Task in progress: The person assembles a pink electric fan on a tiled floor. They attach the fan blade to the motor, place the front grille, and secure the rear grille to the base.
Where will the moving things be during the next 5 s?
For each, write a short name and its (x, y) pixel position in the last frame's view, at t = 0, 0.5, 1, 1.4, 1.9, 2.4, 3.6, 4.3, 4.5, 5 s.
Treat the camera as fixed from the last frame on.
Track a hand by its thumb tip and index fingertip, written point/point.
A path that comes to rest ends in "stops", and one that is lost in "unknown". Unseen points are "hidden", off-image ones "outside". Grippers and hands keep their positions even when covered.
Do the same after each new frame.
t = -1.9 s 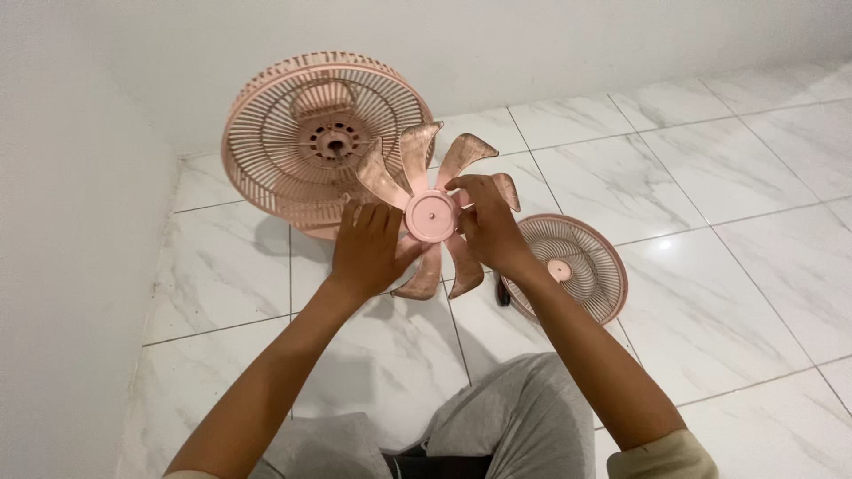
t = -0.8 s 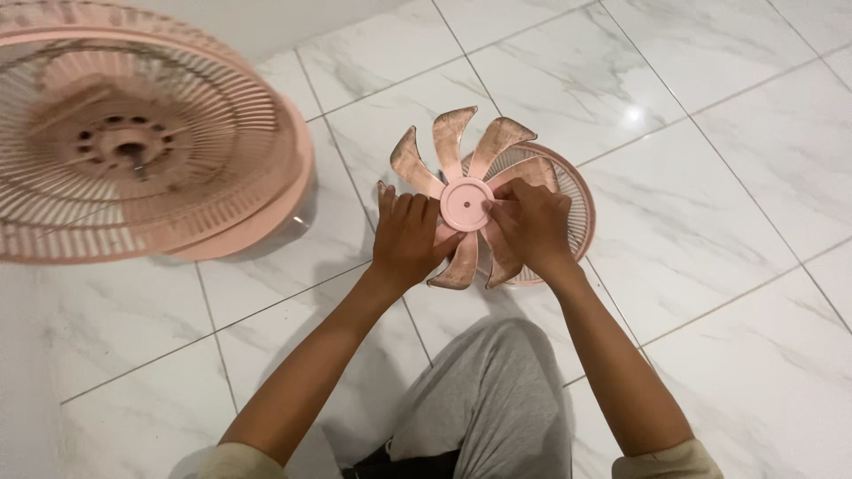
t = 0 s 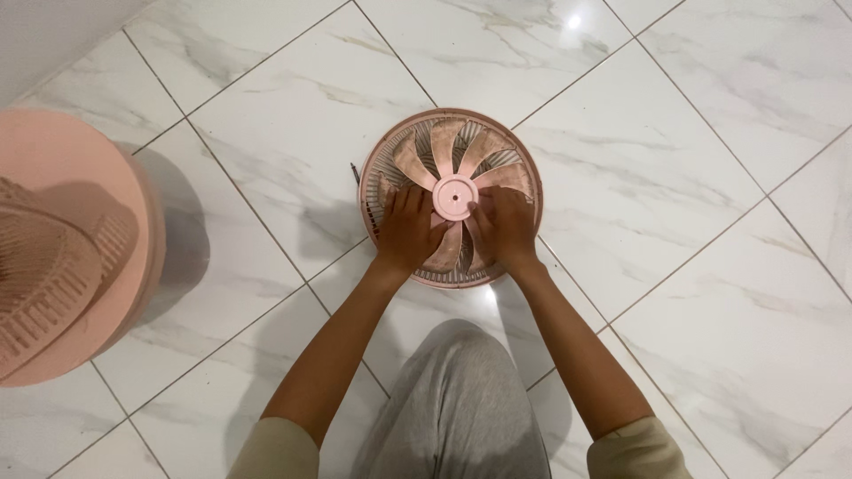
pink fan body with rear grille: (47, 253) (47, 253) (47, 253) (47, 253) (47, 253) outside outside outside outside outside
left hand: (450, 226)/(433, 190) (451, 225)/(432, 194) (396, 258)/(384, 209) (236, 341)/(196, 286) outside outside outside outside outside outside
right hand: (471, 206)/(481, 196) (474, 219)/(484, 188) (438, 247)/(441, 203) (301, 299)/(284, 248) (99, 356)/outside outside outside outside outside outside

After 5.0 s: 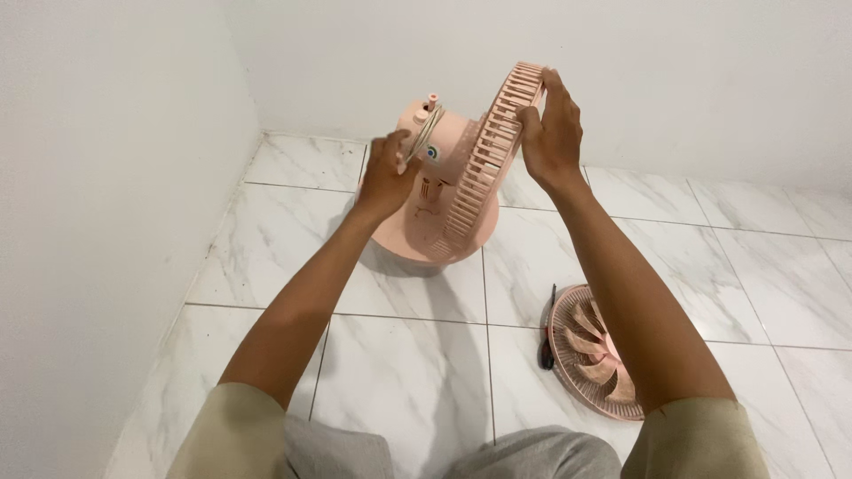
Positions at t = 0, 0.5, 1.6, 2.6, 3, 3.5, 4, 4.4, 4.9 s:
pink fan body with rear grille: (455, 162) (464, 157) (463, 138) (432, 128) (418, 129) (413, 143) (418, 161) (428, 174) (448, 180)
left hand: (419, 159)/(409, 131) (413, 124)/(408, 107) (447, 149)/(418, 136) (390, 104)/(363, 70) (368, 96)/(341, 59) (373, 119)/(360, 133) (432, 151)/(415, 163) (394, 120)/(372, 85) (410, 136)/(396, 113)
right hand: (524, 109)/(548, 70) (547, 90)/(543, 57) (444, 164)/(456, 135) (450, 144)/(474, 116) (456, 141)/(470, 112) (464, 153)/(477, 127) (436, 182)/(452, 129) (508, 178)/(500, 129) (539, 165)/(546, 111)

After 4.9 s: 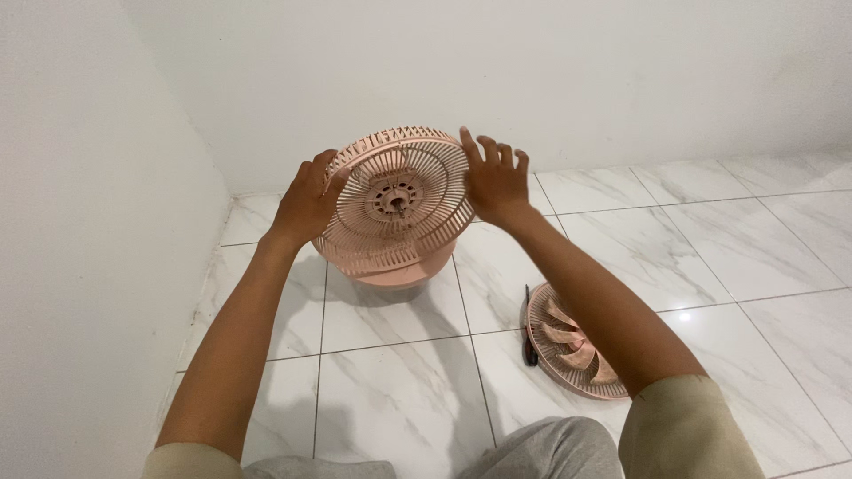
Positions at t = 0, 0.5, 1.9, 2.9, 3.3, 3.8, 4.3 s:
pink fan body with rear grille: (395, 204) (398, 203) (413, 174) (383, 151) (372, 156) (364, 161) (363, 170)
left hand: (346, 169)/(332, 152) (383, 181)/(361, 172) (392, 184)/(354, 154) (407, 212)/(370, 164) (388, 207)/(367, 175) (310, 146)/(263, 122) (316, 170)/(282, 151)
right hand: (470, 175)/(464, 129) (409, 170)/(427, 135) (446, 109)/(457, 91) (377, 158)/(397, 143) (376, 171)/(395, 138) (384, 177)/(398, 146) (400, 176)/(405, 143)

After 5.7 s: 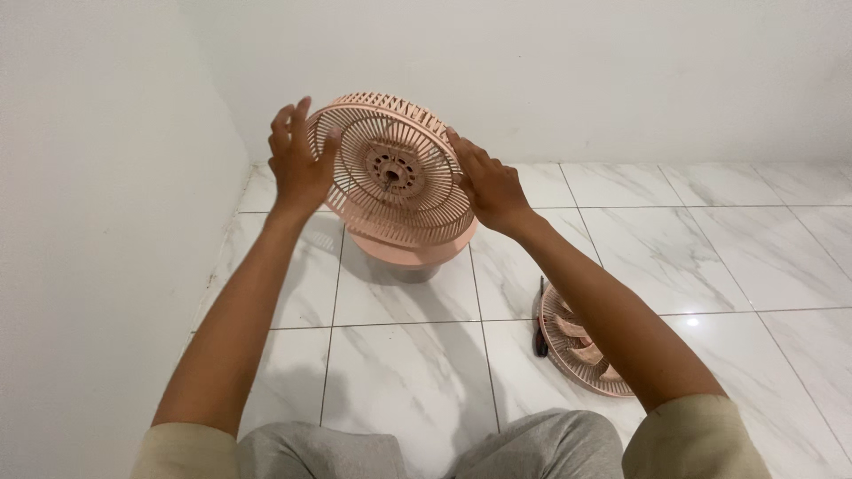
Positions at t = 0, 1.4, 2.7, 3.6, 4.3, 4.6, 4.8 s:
pink fan body with rear grille: (395, 176) (431, 181) (439, 162) (427, 146) (407, 136) (405, 134) (400, 135)
left hand: (337, 131)/(306, 101) (414, 163)/(386, 153) (393, 140)/(377, 124) (397, 156)/(377, 141) (395, 146)/(393, 141) (380, 140)/(381, 143) (380, 142)/(383, 148)
right hand: (460, 181)/(450, 133) (403, 190)/(405, 146) (497, 142)/(496, 80) (421, 154)/(427, 130) (400, 139)/(421, 138) (391, 144)/(421, 136) (394, 146)/(425, 120)

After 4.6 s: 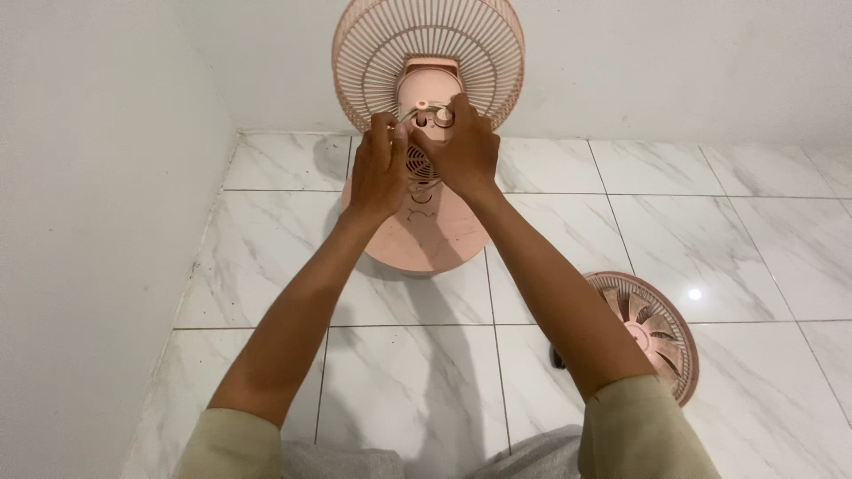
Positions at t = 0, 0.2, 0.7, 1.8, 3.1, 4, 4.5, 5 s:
pink fan body with rear grille: (429, 117) (423, 117) (410, 125) (406, 173) (440, 187) (455, 186) (463, 178) (463, 143)
left hand: (399, 125)/(399, 127) (399, 127)/(401, 133) (336, 73)/(299, 37) (397, 166)/(371, 128) (362, 150)/(368, 109) (435, 172)/(417, 136) (445, 186)/(435, 156) (412, 156)/(387, 99)
right hand: (411, 129)/(448, 119) (414, 131)/(453, 99) (438, 140)/(453, 111) (428, 201)/(446, 128) (552, 160)/(550, 107) (446, 152)/(477, 108) (507, 140)/(527, 100) (539, 96)/(540, 59)

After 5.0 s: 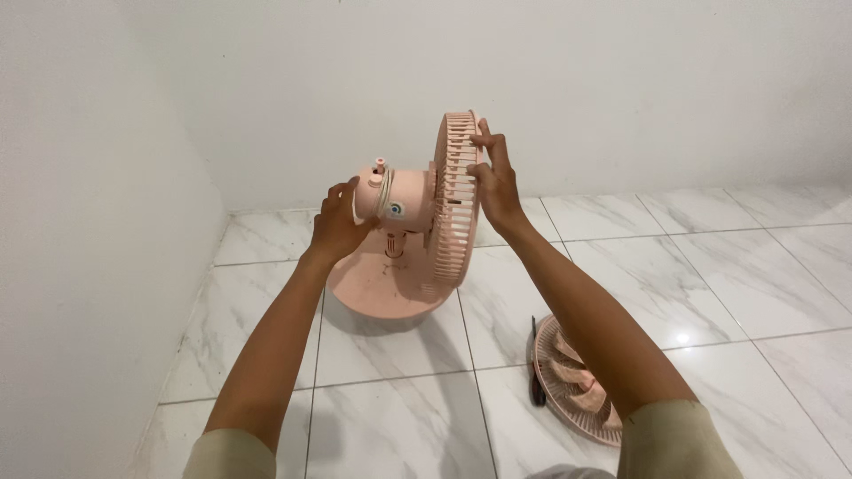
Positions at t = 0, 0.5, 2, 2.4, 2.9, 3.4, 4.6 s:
pink fan body with rear grille: (419, 210) (417, 202) (384, 184) (375, 188) (368, 191) (363, 214) (397, 247)
left hand: (378, 224)/(353, 180) (385, 211)/(359, 174) (375, 205)/(346, 180) (314, 156)/(283, 134) (322, 174)/(290, 153) (310, 211)/(310, 229) (343, 214)/(341, 182)
right hand: (473, 170)/(470, 142) (484, 147)/(472, 124) (382, 200)/(406, 171) (405, 203)/(409, 171) (416, 201)/(422, 162) (404, 220)/(409, 177) (479, 224)/(468, 161)

